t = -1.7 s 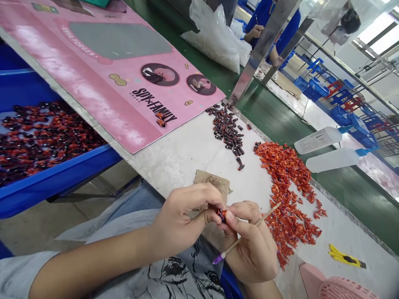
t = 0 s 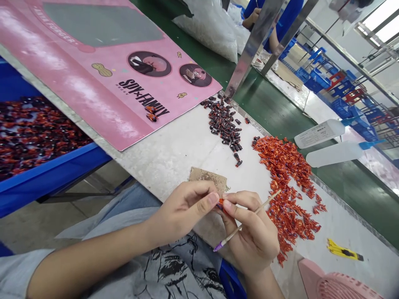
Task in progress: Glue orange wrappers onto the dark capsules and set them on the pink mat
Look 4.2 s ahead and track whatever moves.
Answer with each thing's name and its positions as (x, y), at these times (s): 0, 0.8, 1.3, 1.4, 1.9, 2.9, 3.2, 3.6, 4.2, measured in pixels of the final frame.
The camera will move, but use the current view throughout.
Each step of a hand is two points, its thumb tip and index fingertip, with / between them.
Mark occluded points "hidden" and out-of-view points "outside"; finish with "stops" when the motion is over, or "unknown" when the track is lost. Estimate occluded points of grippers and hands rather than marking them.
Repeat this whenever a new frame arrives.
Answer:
thin wooden glue stick with purple end: (244, 223) (244, 233) (243, 227) (248, 228) (248, 234) (248, 218) (283, 244) (274, 231) (275, 183)
dark capsule with orange wrapper attached: (221, 203) (225, 223) (223, 211) (222, 212) (227, 224) (215, 195) (147, 122) (146, 122) (144, 122)
left hand: (227, 194)/(215, 210) (223, 229)/(235, 230) (222, 205)/(214, 218) (224, 199)/(210, 218) (231, 206)/(216, 232) (221, 184)/(208, 197) (146, 117)/(146, 127) (148, 108)/(146, 105) (234, 158)/(238, 163)
right hand: (223, 207)/(219, 205) (224, 236)/(221, 226) (218, 243)/(224, 195) (217, 242)/(230, 192) (222, 229)/(222, 215) (223, 214)/(238, 181) (266, 232)/(281, 212) (258, 222)/(267, 208) (264, 176)/(272, 171)

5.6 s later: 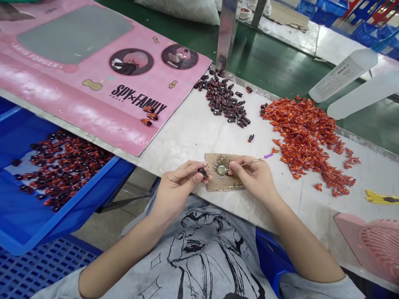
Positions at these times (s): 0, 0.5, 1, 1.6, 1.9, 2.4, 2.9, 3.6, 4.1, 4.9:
thin wooden glue stick with purple end: (251, 162) (262, 169) (267, 175) (279, 188) (275, 191) (251, 173) (250, 165) (261, 171) (263, 168) (286, 168)
dark capsule: (203, 172) (214, 174) (224, 176) (229, 176) (227, 177) (217, 171) (212, 168) (221, 171) (219, 171) (225, 176)
left hand: (209, 174)/(208, 164) (219, 178)/(217, 168) (223, 178)/(227, 166) (226, 179)/(225, 172) (225, 175)/(226, 176) (218, 170)/(217, 166) (214, 167)/(212, 162) (222, 169)/(218, 166) (222, 170)/(218, 166) (225, 176)/(223, 171)
right hand: (227, 160)/(229, 172) (241, 164)/(234, 175) (240, 172)/(236, 180) (245, 182)/(240, 189) (242, 185)/(235, 193) (234, 167)/(231, 174) (230, 161)/(229, 173) (239, 166)/(231, 176) (238, 163)/(233, 175) (271, 164)/(254, 171)

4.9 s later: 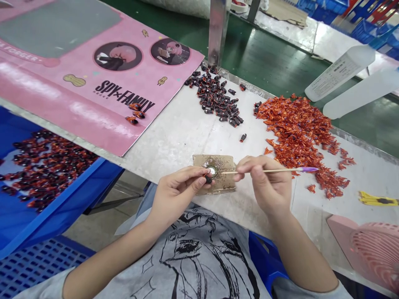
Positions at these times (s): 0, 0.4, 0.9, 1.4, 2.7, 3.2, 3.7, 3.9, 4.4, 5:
thin wooden glue stick with purple end: (271, 171) (304, 154) (266, 158) (250, 185) (234, 209) (235, 206) (237, 198) (234, 207) (245, 212) (249, 216)
dark capsule: (208, 179) (204, 177) (196, 179) (207, 183) (216, 191) (218, 192) (223, 188) (225, 191) (225, 204) (227, 206)
orange wrapper: hidden hidden hidden (229, 179) (222, 193) (220, 192) (223, 185) (225, 189) (232, 203) (234, 205)
left hand: (210, 178)/(210, 173) (208, 177)/(205, 170) (199, 175)/(199, 171) (209, 177)/(214, 173) (217, 183)/(226, 192) (214, 181)/(226, 195) (218, 183)/(215, 197) (220, 188)/(216, 197) (223, 209)/(228, 210) (222, 210)/(232, 214)
right hand: (255, 166)/(239, 174) (289, 141)/(277, 144) (254, 157)/(250, 158) (228, 177)/(232, 174) (217, 198)/(213, 190) (219, 193)/(212, 192) (216, 197)/(218, 169) (213, 207)/(219, 171) (226, 223)/(225, 199) (228, 224)/(225, 200)

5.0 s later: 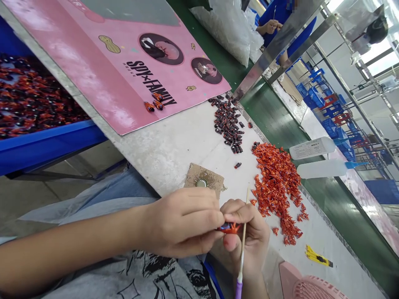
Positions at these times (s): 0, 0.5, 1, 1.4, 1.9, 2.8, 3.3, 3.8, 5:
thin wooden glue stick with purple end: (243, 242) (250, 233) (240, 228) (238, 228) (237, 228) (240, 227) (242, 228) (246, 214) (241, 226)
dark capsule: (225, 228) (228, 212) (223, 208) (220, 210) (219, 210) (222, 208) (223, 209) (189, 147) (180, 170)
orange wrapper: (232, 228) (233, 212) (228, 208) (225, 208) (224, 207) (227, 207) (228, 208) (193, 145) (177, 171)
left hand: (222, 230)/(227, 235) (226, 221)/(220, 212) (219, 205)/(225, 207) (216, 206)/(217, 211) (215, 205)/(219, 212) (216, 205)/(217, 210) (220, 206)/(220, 204) (187, 149)/(188, 152) (226, 201)/(235, 209)
right hand: (226, 245)/(222, 221) (232, 222)/(233, 206) (222, 217)/(225, 201) (219, 215)/(221, 201) (219, 215)/(221, 201) (222, 214)/(223, 201) (222, 216)/(226, 203) (231, 192)/(231, 175) (229, 204)/(229, 200)

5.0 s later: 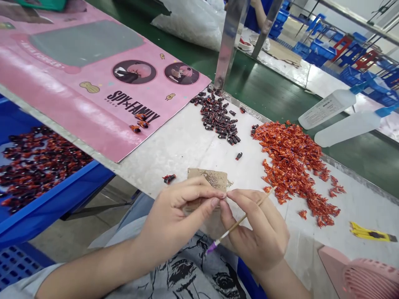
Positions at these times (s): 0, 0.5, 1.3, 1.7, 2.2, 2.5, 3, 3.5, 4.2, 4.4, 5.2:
thin wooden glue stick with purple end: (240, 221) (246, 215) (261, 200) (267, 192) (265, 189) (263, 190) (273, 191) (269, 188) (232, 184) (243, 187) (240, 215)
dark capsule: (170, 178) (170, 178) (171, 176) (156, 137) (159, 145) (156, 151) (153, 128) (152, 116) stops
orange wrapper: (166, 179) (166, 179) (162, 150) (160, 138) (164, 146) (158, 153) (152, 129) (149, 117) stops
dark capsule: (239, 156) (239, 156) (239, 156) (239, 156) (239, 156) (239, 156) (239, 156) (223, 162) (187, 175) (185, 190) (197, 201)
left hand: (218, 198)/(230, 204) (224, 201)/(238, 211) (172, 176)/(177, 179) (160, 140)/(159, 135) (161, 148)/(168, 130) (160, 158)/(170, 143) (192, 133)/(202, 126) (228, 150)/(233, 156) (194, 175)/(192, 170) (190, 189)/(190, 180) (202, 204)/(200, 193)
right hand: (225, 200)/(220, 195) (238, 199)/(227, 196) (253, 184)/(253, 196) (254, 176)/(253, 187) (251, 176)/(250, 185) (251, 176)/(249, 185) (262, 169)/(253, 173) (256, 165)/(238, 181) (217, 165)/(211, 188) (241, 164)/(224, 185) (226, 196)/(204, 213)

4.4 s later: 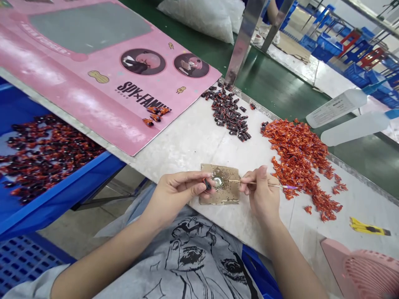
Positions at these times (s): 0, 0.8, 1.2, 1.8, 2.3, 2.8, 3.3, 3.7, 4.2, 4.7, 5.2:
thin wooden glue stick with purple end: (262, 184) (265, 211) (264, 191) (254, 186) (256, 188) (258, 187) (261, 191) (335, 195) (284, 191) (286, 210) (266, 221)
dark capsule: (208, 186) (220, 198) (217, 193) (210, 187) (214, 192) (212, 192) (219, 197) (228, 237) (235, 213) (251, 208) (231, 190)
orange wrapper: hidden hidden hidden hidden hidden hidden hidden hidden hidden (260, 193) (243, 189)
left hand: (213, 185)/(210, 177) (222, 200)/(221, 189) (218, 195)/(218, 186) (213, 188)/(211, 179) (215, 192)/(216, 184) (216, 193)/(212, 186) (218, 197)/(219, 191) (228, 231)/(230, 231) (235, 215)/(233, 208) (253, 206)/(246, 200) (231, 188)/(230, 179)
right hand: (262, 163)/(240, 182) (252, 193)/(227, 208) (233, 186)/(231, 189) (228, 183)/(224, 193) (229, 185)/(223, 197) (231, 184)/(225, 193) (233, 188)/(225, 199) (303, 170)/(286, 174) (275, 187)/(275, 187) (261, 192)/(260, 193) (248, 200)/(239, 196)

